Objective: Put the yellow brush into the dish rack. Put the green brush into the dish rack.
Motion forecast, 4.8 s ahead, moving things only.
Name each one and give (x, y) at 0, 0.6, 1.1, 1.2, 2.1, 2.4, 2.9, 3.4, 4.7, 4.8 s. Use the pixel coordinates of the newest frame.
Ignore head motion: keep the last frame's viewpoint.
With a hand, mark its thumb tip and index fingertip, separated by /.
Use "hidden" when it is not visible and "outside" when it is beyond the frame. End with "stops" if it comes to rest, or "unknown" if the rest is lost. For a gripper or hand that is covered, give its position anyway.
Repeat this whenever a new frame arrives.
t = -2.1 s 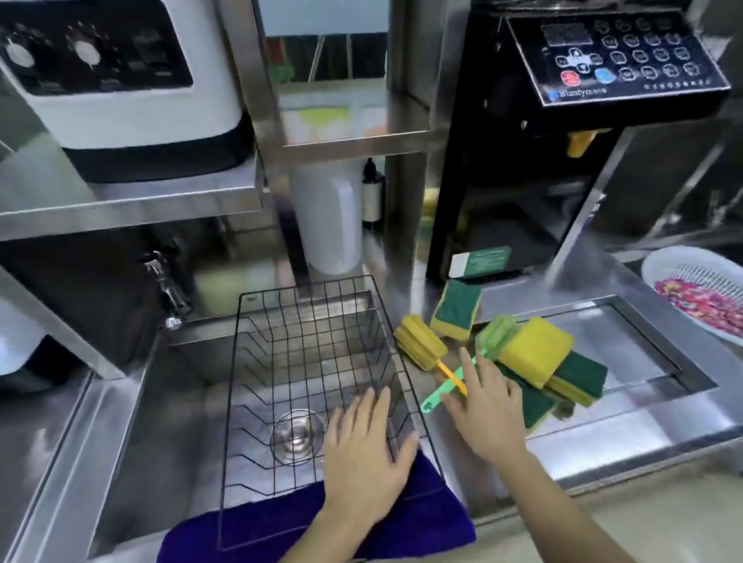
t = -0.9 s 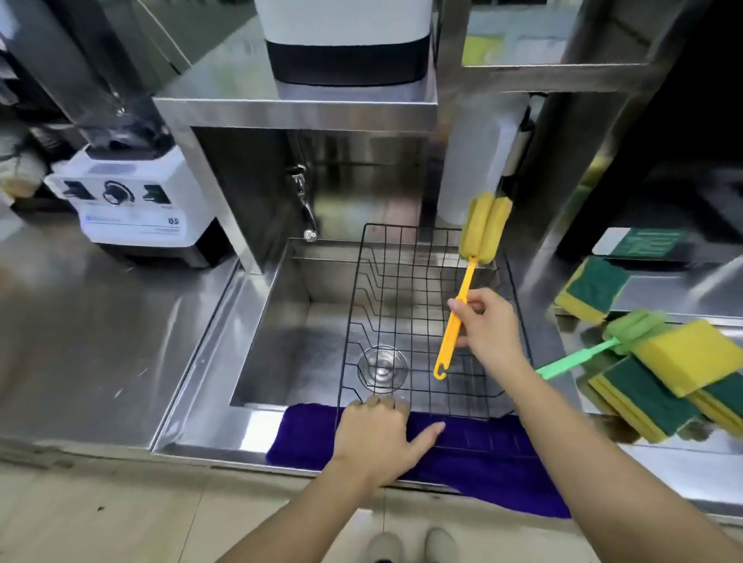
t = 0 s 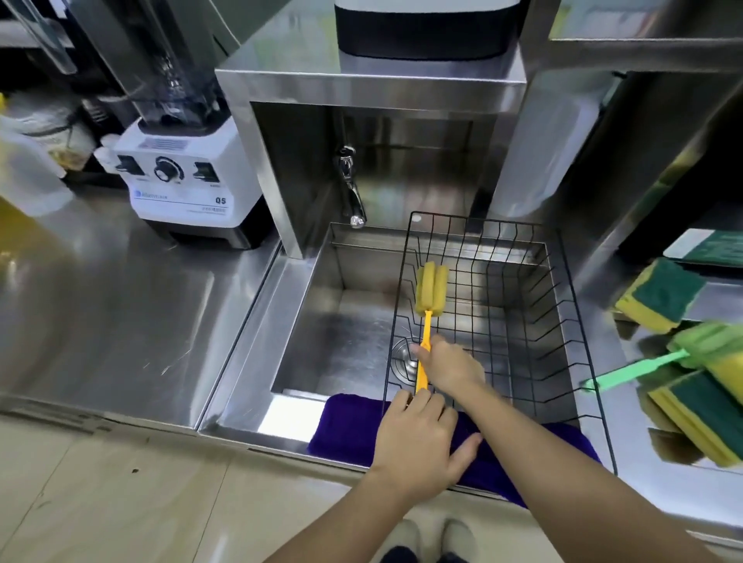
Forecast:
green sponge brush: (665, 360) (665, 360) (679, 366) (690, 363) (493, 290) (461, 286) (456, 299) (459, 319) (458, 333) (458, 333)
left hand: (474, 428)/(442, 424) (620, 477)/(557, 429) (616, 470)/(551, 425) (617, 472)/(552, 426) (566, 453)/(498, 419) (534, 441)/(493, 413) (545, 448)/(503, 421) (538, 444)/(506, 425) (633, 475)/(564, 433) (634, 471)/(566, 430)
right hand: (415, 338)/(431, 349) (623, 333)/(632, 332) (631, 368)/(634, 373) (643, 372)/(651, 366) (480, 308)/(489, 315) (452, 313)/(456, 306) (448, 318)/(451, 320) (452, 326)/(456, 342) (652, 325)/(659, 318) (671, 353)/(707, 333)

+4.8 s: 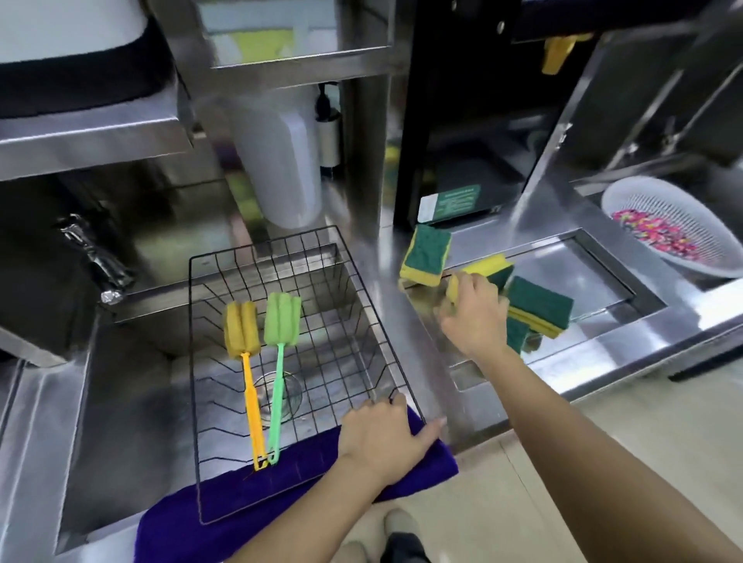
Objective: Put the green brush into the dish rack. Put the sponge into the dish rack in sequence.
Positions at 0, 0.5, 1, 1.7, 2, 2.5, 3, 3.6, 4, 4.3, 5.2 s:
green and yellow sponge: (513, 333) (480, 317) (330, 319) (346, 398) stops
green and yellow sponge: (539, 306) (539, 306) (539, 306) (539, 306) (539, 306) (539, 306) (521, 301) (332, 300) (322, 348) (318, 358) (327, 354)
green and yellow sponge: (485, 274) (485, 274) (485, 274) (485, 274) (485, 274) (485, 274) (485, 274) (485, 274) (485, 274) (485, 274) (471, 280)
left hand: (441, 415)/(395, 405) (437, 419)/(396, 405) (389, 444)/(373, 411) (366, 451)/(345, 437) (380, 442)/(345, 447) (412, 430)/(373, 441) (412, 427)/(371, 436) (401, 428)/(364, 436) (399, 427)/(365, 438) (400, 429)/(367, 443) (440, 418)/(403, 422)
right hand: (441, 302)/(458, 276) (472, 333)/(491, 291) (321, 346)/(324, 269) (344, 420)/(324, 372) (333, 406)/(325, 366) (488, 290)/(489, 277) (523, 314)/(551, 294) (344, 338)/(338, 277) (333, 373)/(322, 338) (323, 370)/(323, 350) (476, 301)/(466, 249)

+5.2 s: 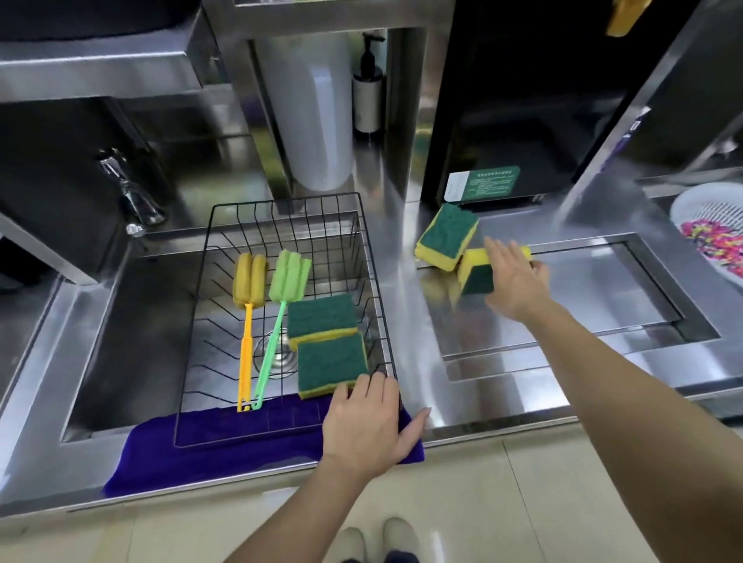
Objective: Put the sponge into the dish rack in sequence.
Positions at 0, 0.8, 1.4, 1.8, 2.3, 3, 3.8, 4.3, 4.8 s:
green and yellow sponge: (488, 269) (379, 234) (321, 261) (314, 274) (317, 274) (315, 280) (323, 279) stops
green and yellow sponge: (447, 236) (447, 236) (447, 236) (447, 236) (447, 236) (447, 236) (443, 232) (459, 219) (324, 216)
left hand: (419, 403)/(382, 399) (375, 410)/(333, 402) (367, 411)/(331, 409) (367, 411)/(333, 409) (366, 412)/(333, 409) (365, 411)/(331, 409) (383, 411)/(345, 396) (397, 409)/(361, 397) (374, 411)/(341, 401)
right hand: (490, 293)/(490, 236) (381, 229)/(409, 223) (316, 252)/(350, 245) (324, 269)/(341, 275) (339, 266)/(328, 237) (290, 303)/(301, 261) (439, 226)/(474, 218) (445, 225)/(465, 237) (333, 221)/(348, 200)

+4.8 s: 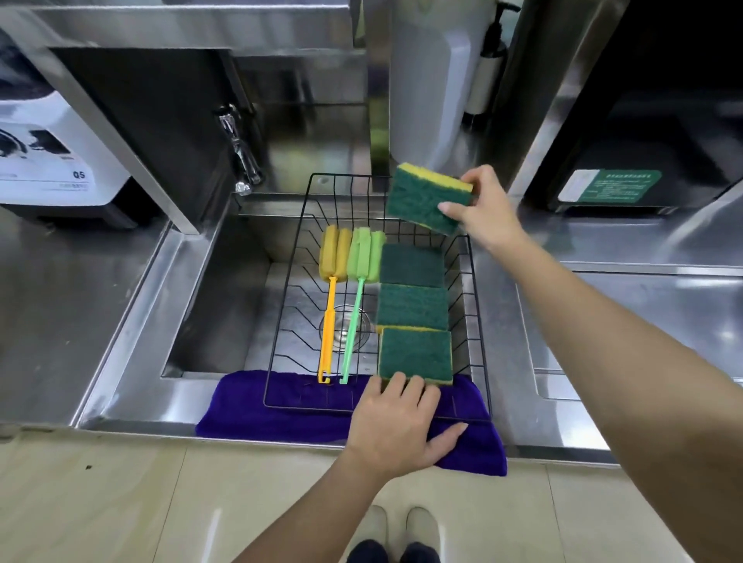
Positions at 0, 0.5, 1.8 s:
green and yellow sponge: (427, 199) (407, 220) (416, 244)
left hand: (458, 413)/(421, 393) (458, 413)/(422, 396) (474, 416)/(442, 384)
right hand: (439, 206)/(458, 186) (427, 205)/(432, 189) (513, 94)/(501, 78)

